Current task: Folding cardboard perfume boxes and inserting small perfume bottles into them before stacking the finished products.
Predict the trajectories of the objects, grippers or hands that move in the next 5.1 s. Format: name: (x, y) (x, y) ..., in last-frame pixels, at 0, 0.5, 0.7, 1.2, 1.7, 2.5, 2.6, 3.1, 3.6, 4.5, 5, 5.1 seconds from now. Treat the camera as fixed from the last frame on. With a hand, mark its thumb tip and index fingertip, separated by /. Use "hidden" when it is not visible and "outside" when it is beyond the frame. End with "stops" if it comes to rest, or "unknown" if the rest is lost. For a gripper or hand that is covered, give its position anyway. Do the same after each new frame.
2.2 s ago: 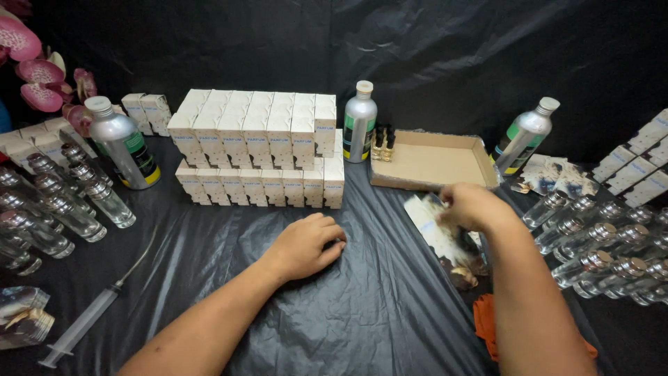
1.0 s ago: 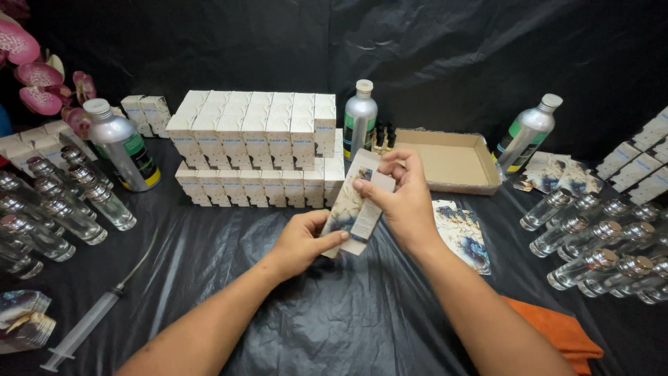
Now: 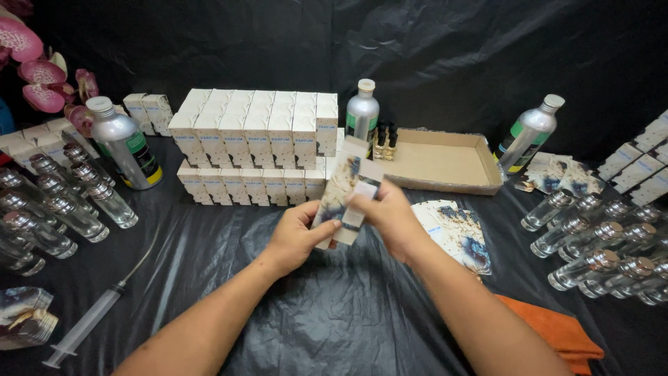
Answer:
marble-patterned cardboard perfume box: (348, 192) (353, 200) (346, 189) (346, 191) (353, 197) (326, 210) (327, 206) stops
left hand: (343, 222)/(341, 221) (346, 227)/(343, 228) (342, 220)/(340, 220) (343, 219)/(341, 219) (346, 226)/(342, 227) (315, 194)/(310, 191) (328, 202)/(320, 199) (335, 212)/(328, 205) (340, 216)/(332, 210) (330, 207)/(323, 200) (310, 186)/(309, 180) (314, 193)/(313, 185)
right hand: (342, 199)/(345, 189) (363, 181)/(365, 175) (332, 217)/(333, 204) (326, 220)/(327, 206) (358, 186)/(359, 175) (325, 239)/(324, 229) (330, 233)/(327, 223) (331, 229)/(327, 214) (330, 227)/(329, 212) (327, 234)/(327, 219) (328, 228)/(323, 213) (333, 231)/(324, 211)

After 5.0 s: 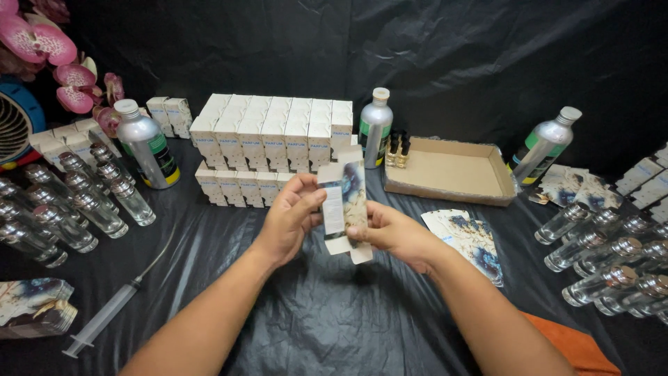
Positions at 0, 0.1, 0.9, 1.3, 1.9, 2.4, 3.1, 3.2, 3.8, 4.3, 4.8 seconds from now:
marble-patterned cardboard perfume box: (344, 205) (345, 207) (350, 229) (356, 229) (364, 252) stops
left hand: (326, 190)/(324, 184) (329, 197)/(329, 189) (349, 223)/(341, 186) (356, 237)/(356, 198) (366, 255)/(371, 216) stops
right hand: (342, 232)/(337, 217) (346, 235)/(337, 215) (356, 218)/(351, 190) (364, 218)/(369, 172) (365, 199)/(368, 190) (365, 200)/(369, 189) (364, 202)/(368, 190) (366, 201)/(368, 190) (373, 196)/(369, 186) (365, 200)/(366, 189) (366, 197)/(366, 188)

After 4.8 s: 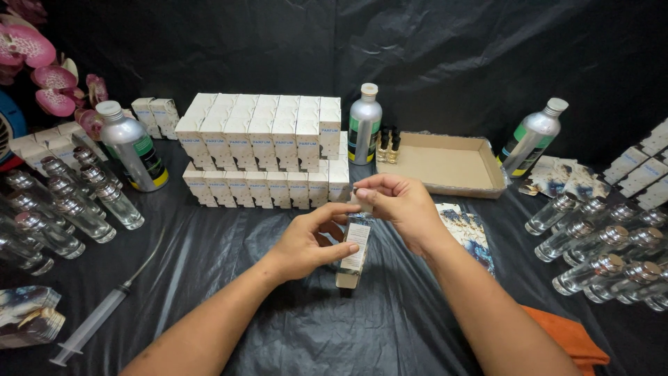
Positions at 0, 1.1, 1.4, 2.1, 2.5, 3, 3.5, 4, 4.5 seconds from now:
marble-patterned cardboard perfume box: (353, 249) (349, 247) (347, 241) (342, 229) (339, 209) (350, 206) (352, 231) (355, 243) (356, 243)
left hand: (354, 249)/(357, 209) (352, 247)/(353, 207) (347, 239)/(345, 199) (342, 226)/(341, 189) (319, 200)/(305, 184) (347, 240)/(333, 176) (348, 248)/(352, 203) (353, 250)/(359, 213) (354, 250)/(360, 212)
right hand: (355, 193)/(355, 184) (360, 194)/(356, 183) (359, 195)/(349, 190) (347, 218)/(351, 177) (348, 227)/(351, 180) (349, 197)/(354, 178) (360, 180)/(351, 174) (355, 198)/(358, 187) (354, 195)/(355, 185)

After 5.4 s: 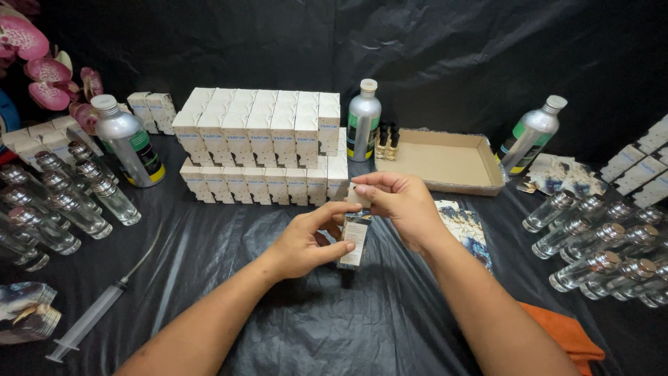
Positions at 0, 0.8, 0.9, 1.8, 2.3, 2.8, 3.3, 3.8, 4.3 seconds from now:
marble-patterned cardboard perfume box: (353, 238) (355, 241) (354, 240) (355, 241) (351, 236) (350, 225) (348, 224) (348, 217) (346, 215)
left hand: (352, 245)/(358, 208) (353, 248)/(359, 212) (353, 247)/(359, 209) (353, 247)/(359, 210) (350, 245)/(356, 208) (347, 237)/(351, 198) (344, 241)/(345, 186) (342, 236)/(329, 174) (340, 233)/(331, 175)
right hand: (354, 189)/(353, 179) (352, 196)/(354, 183) (354, 192)/(353, 183) (354, 191)/(356, 181) (358, 189)/(356, 179) (347, 206)/(348, 166) (346, 216)/(348, 162) (392, 169)/(397, 141) (400, 143)/(403, 128)

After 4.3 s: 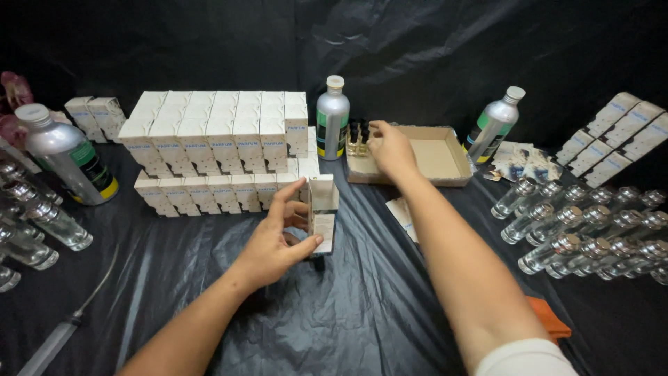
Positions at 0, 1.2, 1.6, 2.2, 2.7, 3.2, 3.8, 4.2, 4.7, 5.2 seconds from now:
marble-patterned cardboard perfume box: (322, 221) (319, 217) (314, 215) (309, 215) (311, 217) (299, 206) (302, 211) (298, 183) (297, 148) (298, 149)
small perfume bottle with black cap: (365, 143) (325, 193) hidden hidden hidden hidden hidden hidden hidden hidden
left hand: (317, 240)/(303, 181) (317, 236)/(312, 200) (316, 232)/(309, 199) (309, 228)/(305, 188) (311, 227)/(295, 188) (302, 215)/(284, 168) (293, 231)/(293, 202) (292, 194)/(296, 181) (292, 147)/(300, 129) (293, 148)/(295, 122)
right hand: (371, 140)/(372, 124) (323, 191)/(324, 172) (313, 198)/(315, 182) (307, 212)/(323, 157) (318, 188)/(310, 184) (289, 241)/(309, 170) (325, 223)/(312, 187) (355, 203)/(347, 198) (363, 212)/(361, 211) (361, 213)/(360, 211)

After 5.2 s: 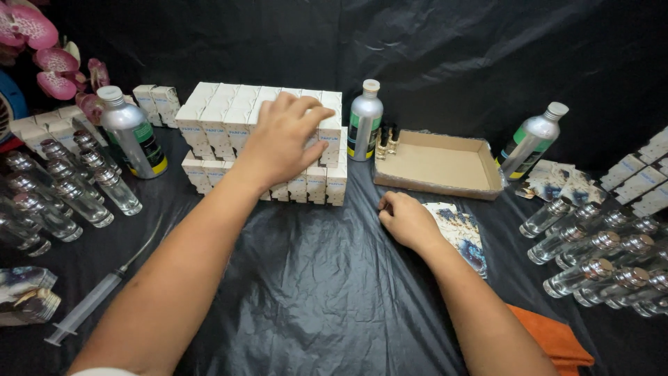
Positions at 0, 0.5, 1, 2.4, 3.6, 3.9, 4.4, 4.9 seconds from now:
left hand: (324, 141)/(328, 117) (143, 94)/(137, 86) (132, 68)/(179, 78) (117, 80)/(168, 85) (155, 112)/(191, 123) (156, 114)/(191, 123) (150, 122)/(179, 125) (167, 153)/(185, 140)
right hand: (382, 213)/(382, 210) (375, 190)/(376, 178) (363, 91)/(357, 100) (378, 115)/(370, 115) (349, 135)/(339, 123) (348, 136)/(338, 123) (354, 145)/(345, 133) (426, 184)/(440, 180)

